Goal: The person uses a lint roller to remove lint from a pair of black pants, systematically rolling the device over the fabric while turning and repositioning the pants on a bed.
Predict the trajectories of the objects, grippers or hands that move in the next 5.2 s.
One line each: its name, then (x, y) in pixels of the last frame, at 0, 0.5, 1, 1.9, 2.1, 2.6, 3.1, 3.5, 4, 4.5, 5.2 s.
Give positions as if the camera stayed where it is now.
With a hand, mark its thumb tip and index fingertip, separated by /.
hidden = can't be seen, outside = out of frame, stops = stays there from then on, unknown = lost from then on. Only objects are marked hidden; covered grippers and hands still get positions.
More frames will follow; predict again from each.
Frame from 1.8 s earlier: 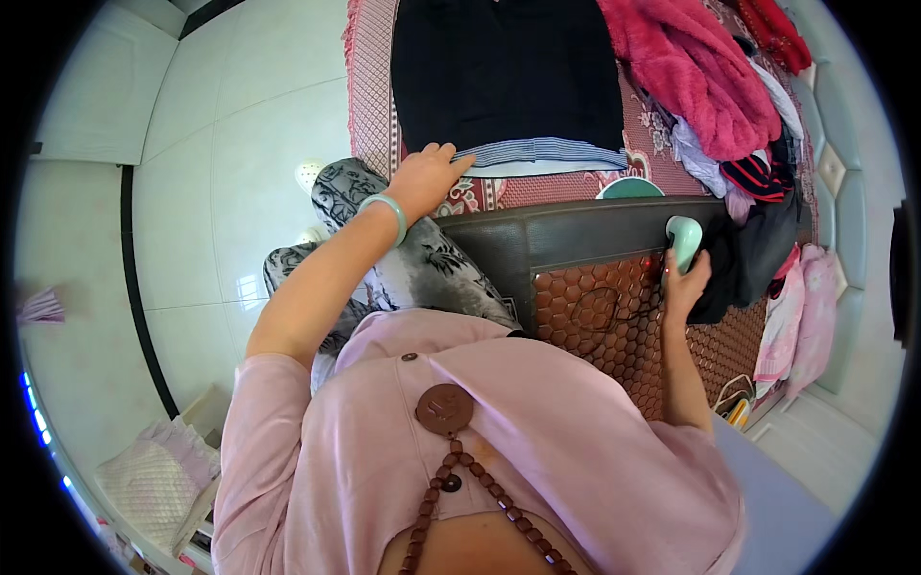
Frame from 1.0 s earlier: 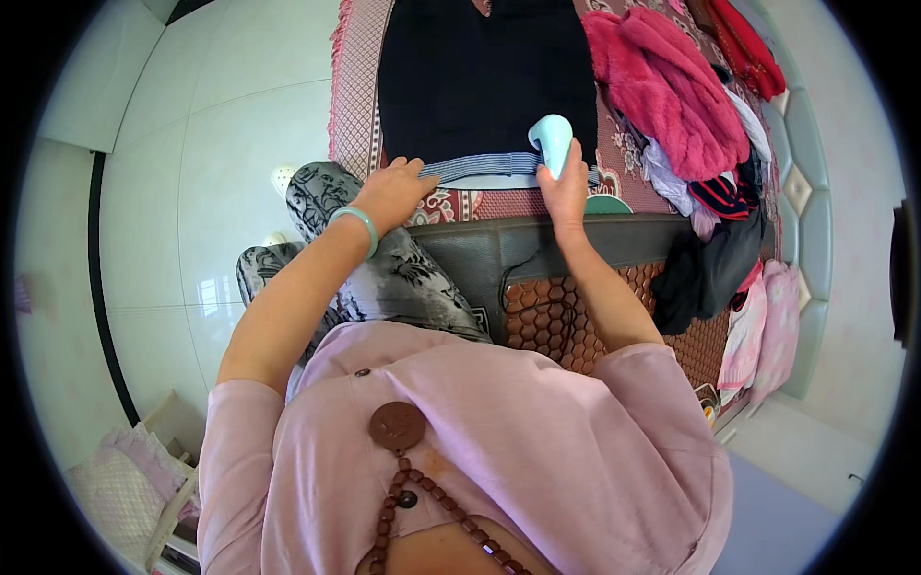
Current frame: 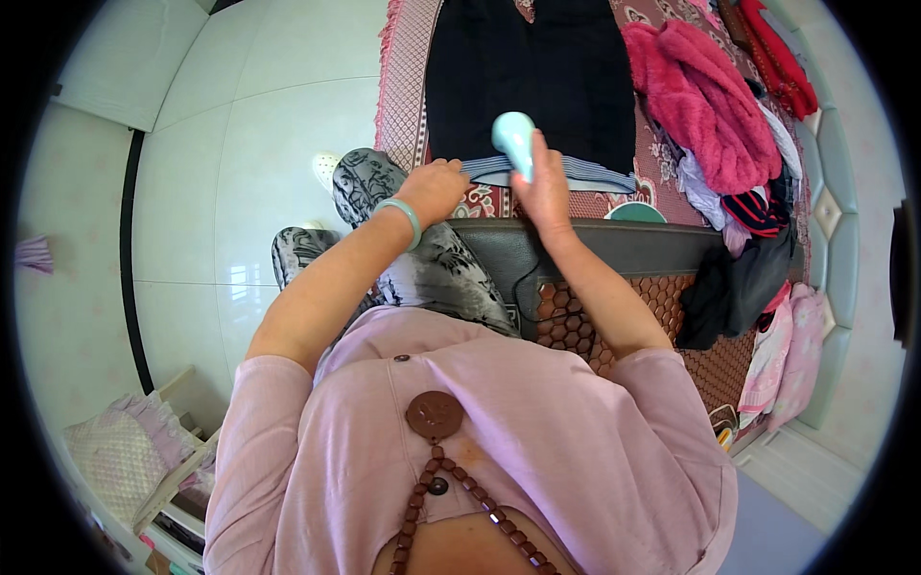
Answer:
mint green electric lint remover: (515, 141) (594, 138) (592, 144) (593, 68) (577, 85) (625, 98) (619, 146) (612, 73) (587, 86) (546, 139) (629, 174)
left hand: (449, 194)/(459, 183) (442, 194)/(451, 186) (453, 186)/(475, 160) (467, 184)/(496, 166) (466, 183)/(495, 165) (468, 183)/(496, 165) (465, 190)/(497, 161) (463, 185)/(493, 162) (466, 187)/(496, 162) (468, 204)/(470, 191) (446, 194)/(449, 187)
right hand: (518, 174)/(537, 131) (590, 167)/(610, 130) (576, 178)/(609, 142) (582, 101)/(612, 75) (573, 133)/(595, 91) (621, 136)/(642, 100) (612, 190)/(636, 148) (600, 103)/(627, 74) (583, 125)/(604, 87) (552, 180)/(569, 131) (623, 203)/(648, 166)

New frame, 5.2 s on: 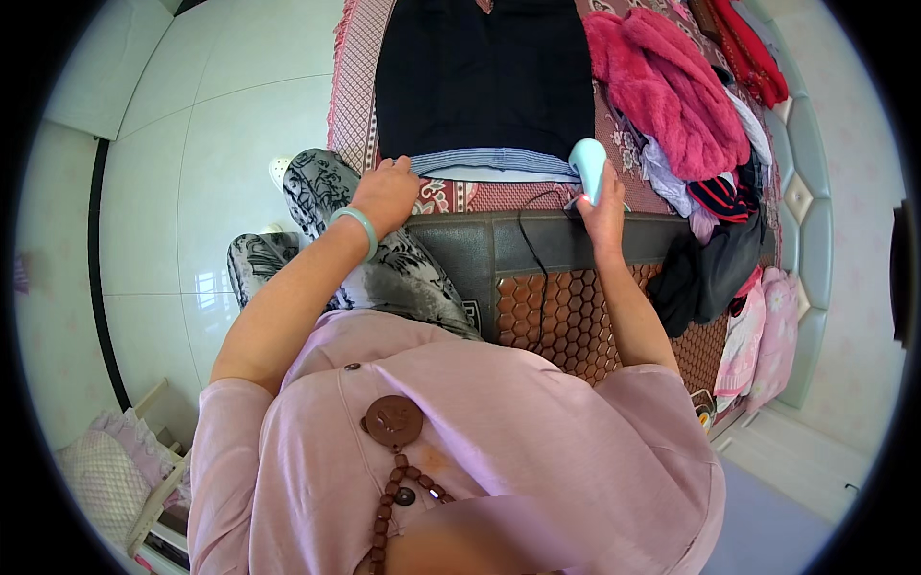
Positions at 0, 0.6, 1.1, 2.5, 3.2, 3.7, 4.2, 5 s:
black pants with striped waistband: (485, 81) (485, 81) (483, 81) (478, 83) (460, 83) (383, 134) (384, 132) (352, 192)
mint green electric lint remover: (589, 164) (494, 159) (521, 149) (631, 209) stops
left hand: (400, 191)/(403, 184) (394, 203)/(395, 183) (374, 169)/(377, 166) (434, 161)/(438, 156) (333, 130)/(337, 120) (203, 211)/(209, 213) (298, 227)/(309, 218) (183, 290)/(201, 275)
right hand: (584, 195)/(610, 156) (484, 199)/(513, 148) (514, 183)/(546, 139) (582, 168)/(592, 161) (549, 156)/(557, 158) (448, 217)/(441, 215) (516, 61)/(514, 62) (573, 148)/(557, 143)

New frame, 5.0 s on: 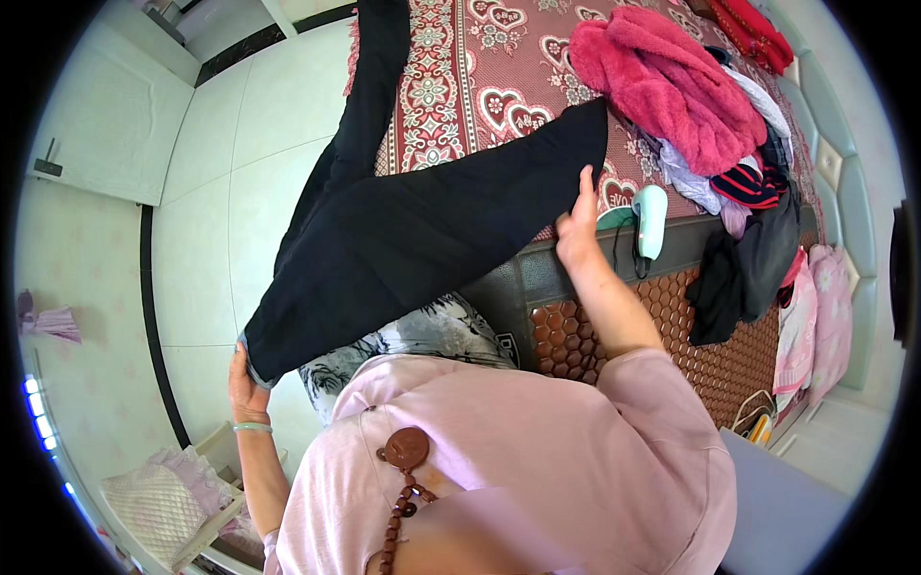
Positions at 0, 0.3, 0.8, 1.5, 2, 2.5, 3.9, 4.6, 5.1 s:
black pants with striped waistband: (389, 241) (399, 223) (403, 242) (415, 236) (409, 235) (410, 232) (406, 231) (387, 243) (389, 229)
mint green electric lint remover: (651, 218) (651, 218) (663, 216) (594, 186) (568, 160) (497, 156) (601, 186) (558, 195) (582, 175)
left hand: (240, 340)/(256, 327) (237, 343)/(242, 327) (218, 349)/(224, 337) (259, 356)/(265, 348) (268, 357)/(272, 349) (270, 357)/(273, 349) (274, 357)/(276, 350) (286, 377)/(288, 365) (232, 332)/(237, 322)
right hand: (588, 167)/(574, 165) (647, 90)/(650, 82) (660, 214)/(681, 211) (583, 213)/(607, 187) (572, 189)/(587, 151) (503, 186)/(516, 143) (602, 210)/(617, 176) (574, 212)/(587, 186) (591, 166)/(594, 172)

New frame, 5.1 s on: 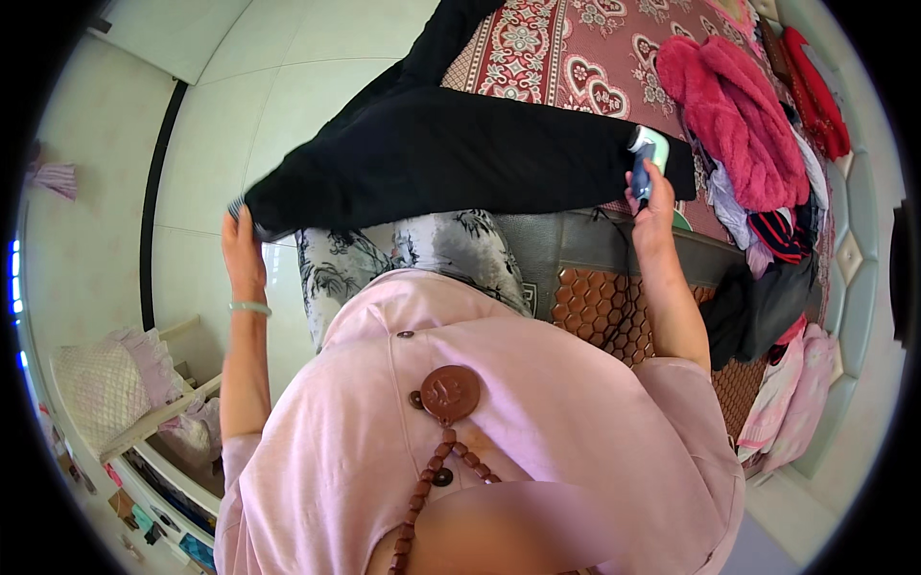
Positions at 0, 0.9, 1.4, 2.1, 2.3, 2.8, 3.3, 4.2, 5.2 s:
black pants with striped waistband: (439, 151) (512, 159) (488, 170) (491, 171) (487, 168) (499, 159) (506, 151) (497, 147) (508, 148)
mint green electric lint remover: (649, 157) (717, 163) (504, 138) (495, 136) (525, 135) (428, 136) (431, 158) (430, 160) (441, 163)
left hand: (241, 208)/(248, 200) (381, 116)/(388, 116) (373, 131)/(384, 134) (372, 132)/(388, 136) (373, 132)/(390, 135) (372, 131)/(388, 137) (378, 130)/(395, 136) (362, 186)/(379, 182) (364, 187)/(384, 183)
right hand: (651, 157)/(650, 165) (704, 170)/(711, 171) (510, 177)/(518, 123) (509, 172)/(512, 118) (529, 170)/(536, 120) (456, 173)/(440, 117) (460, 198)/(433, 141) (461, 202)/(428, 150) (476, 196)/(443, 153)

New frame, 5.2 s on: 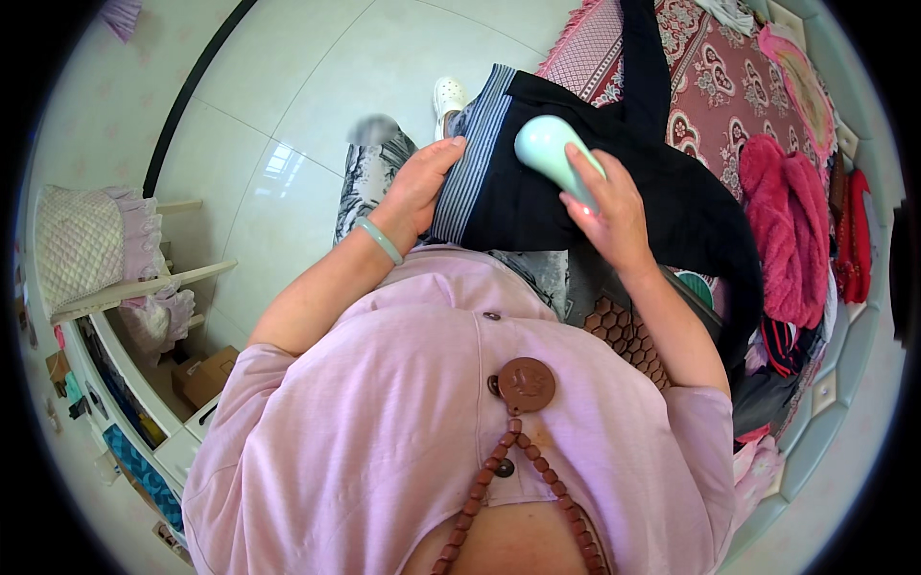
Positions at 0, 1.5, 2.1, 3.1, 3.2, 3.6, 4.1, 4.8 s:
black pants with striped waistband: (612, 170) (601, 162) (615, 160) (600, 180) (594, 181) (606, 177) stops
mint green electric lint remover: (555, 154) (572, 131) (510, 129) (634, 164) (628, 153) (600, 148) (607, 136) (590, 132)
left hand: (460, 140)/(480, 145) (456, 144)/(472, 148) (453, 141)/(468, 146) (520, 88)/(550, 109) (520, 92)/(553, 112) (514, 97)/(543, 113) stops
right hand: (568, 200)/(567, 147) (575, 170)/(587, 116) (530, 172)/(516, 115) (617, 196)/(662, 163) (607, 188)/(657, 152) (586, 188)/(628, 142) (593, 180)/(630, 131) (578, 180)/(610, 125)

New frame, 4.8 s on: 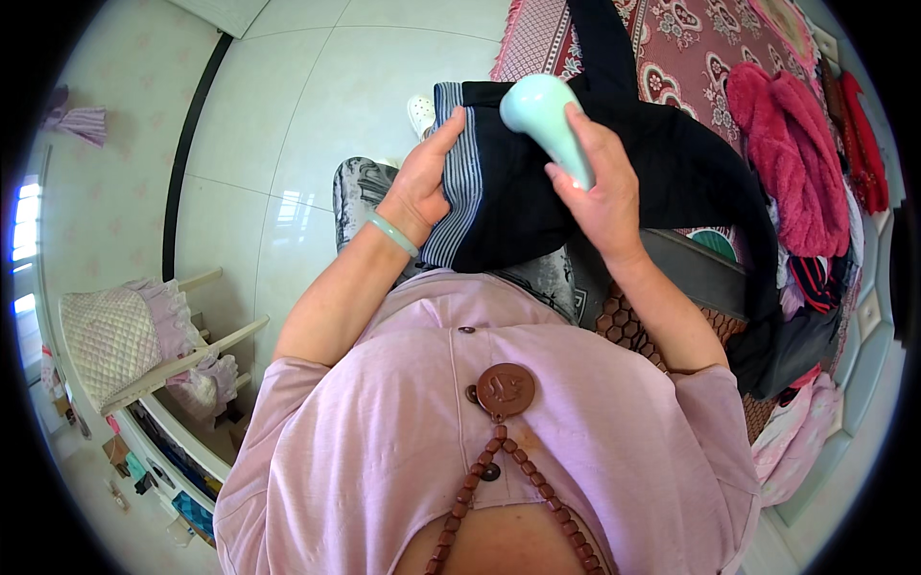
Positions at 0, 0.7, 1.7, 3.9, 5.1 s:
mint green electric lint remover: (547, 122) (613, 146) (566, 125) (549, 130) (522, 157)
left hand: (463, 112)/(496, 120) (450, 114)/(486, 124) (449, 117)/(486, 128) (441, 118)/(478, 127) (457, 153)/(475, 156)
right hand: (550, 174)/(563, 109) (602, 179)/(640, 138) (563, 170)/(581, 112) (558, 173)/(571, 115) (541, 210)/(534, 150)

